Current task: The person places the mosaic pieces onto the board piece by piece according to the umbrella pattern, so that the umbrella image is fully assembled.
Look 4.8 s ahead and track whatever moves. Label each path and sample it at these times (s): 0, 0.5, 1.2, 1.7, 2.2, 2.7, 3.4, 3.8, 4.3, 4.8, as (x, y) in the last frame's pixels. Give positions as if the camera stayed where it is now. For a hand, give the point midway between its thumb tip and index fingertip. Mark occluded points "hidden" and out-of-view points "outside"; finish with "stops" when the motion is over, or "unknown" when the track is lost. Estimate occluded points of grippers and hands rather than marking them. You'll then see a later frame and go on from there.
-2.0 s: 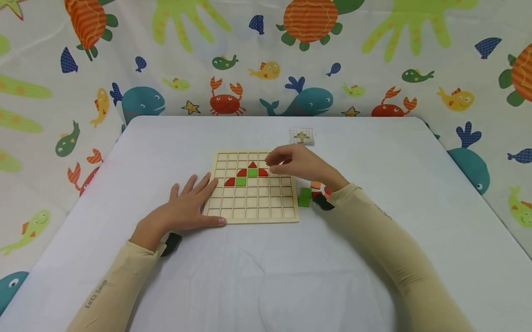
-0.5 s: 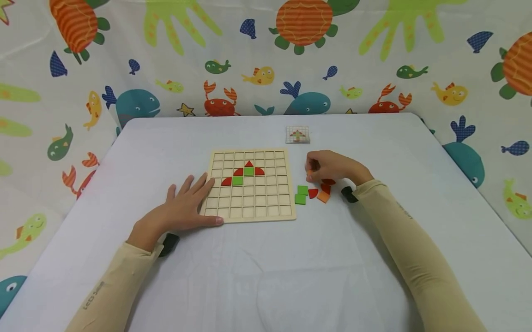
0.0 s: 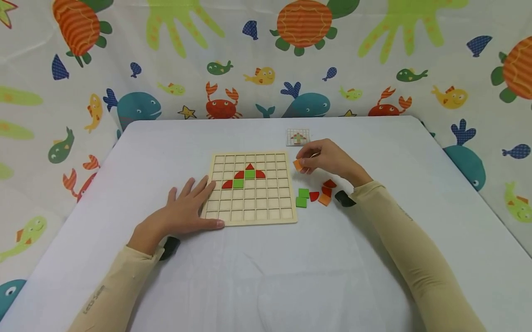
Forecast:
orange square tile: (298, 164) (263, 168) (247, 186) stops
right hand: (294, 162) (260, 165) (243, 182) (245, 185) (243, 184) (249, 178) (300, 187) (297, 194) (295, 197) (293, 196)

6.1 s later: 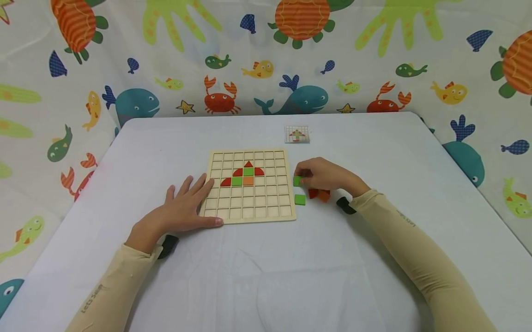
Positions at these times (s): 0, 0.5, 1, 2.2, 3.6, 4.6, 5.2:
green square tile: (297, 181) (292, 178) (279, 172) (260, 179) stops
red quarter-circle tile: (328, 181) (328, 181) (328, 181) (328, 181) (328, 181) (329, 172) (326, 164)
right hand: (294, 182) (289, 175) (275, 169) (257, 177) (313, 175) (324, 175) (318, 159)

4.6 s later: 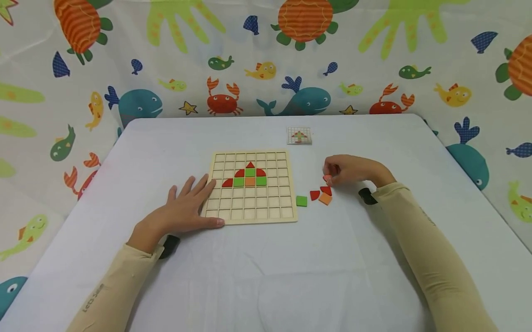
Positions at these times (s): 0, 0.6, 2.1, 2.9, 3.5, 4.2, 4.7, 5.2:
red quarter-circle tile: (327, 178) (325, 169) (276, 175) stops
green square tile: (302, 201) (302, 201) (302, 201) (302, 201) (302, 201) (302, 196) (301, 191) (281, 178)
right hand: (323, 180) (317, 164) (273, 174) (270, 176) (279, 171) (297, 197) (295, 193) (277, 175)

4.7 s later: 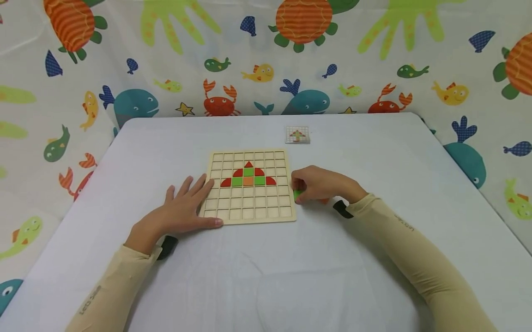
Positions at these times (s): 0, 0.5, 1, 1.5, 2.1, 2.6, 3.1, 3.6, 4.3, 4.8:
green square tile: (298, 195) (277, 182) (251, 175) (247, 187) stops
right hand: (291, 197) (273, 178) (247, 172) (243, 186) (243, 189) (243, 189) (248, 187) (281, 185) (318, 198) (319, 195)

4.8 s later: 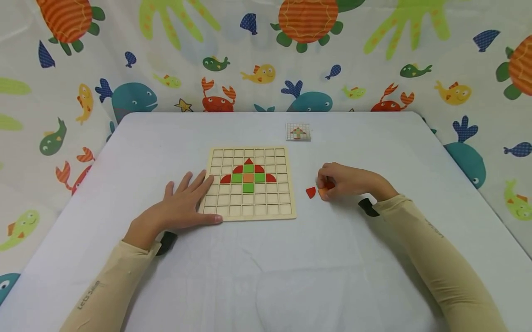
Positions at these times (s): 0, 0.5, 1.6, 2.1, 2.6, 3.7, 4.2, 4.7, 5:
orange square tile: (323, 193) (320, 187) (267, 178) (247, 194) (247, 198) stops
right hand: (319, 194) (315, 188) (262, 176) (244, 193) (244, 197) (297, 175) (326, 184) stops

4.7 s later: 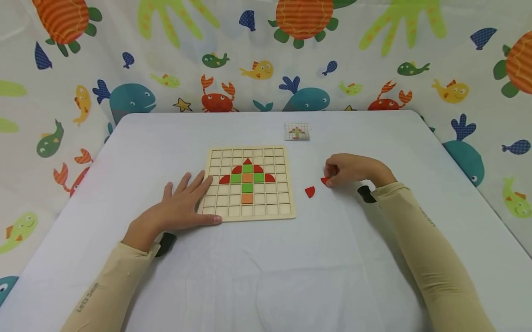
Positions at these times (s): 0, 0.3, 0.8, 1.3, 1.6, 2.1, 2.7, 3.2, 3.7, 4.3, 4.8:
red quarter-circle tile: (325, 181) (324, 179) (318, 167) (297, 170) (273, 180) (245, 202) (245, 209) stops
right hand: (325, 182) (322, 180) (314, 164) (294, 166) (269, 178) (240, 200) (241, 209) (241, 208) (243, 210) stops

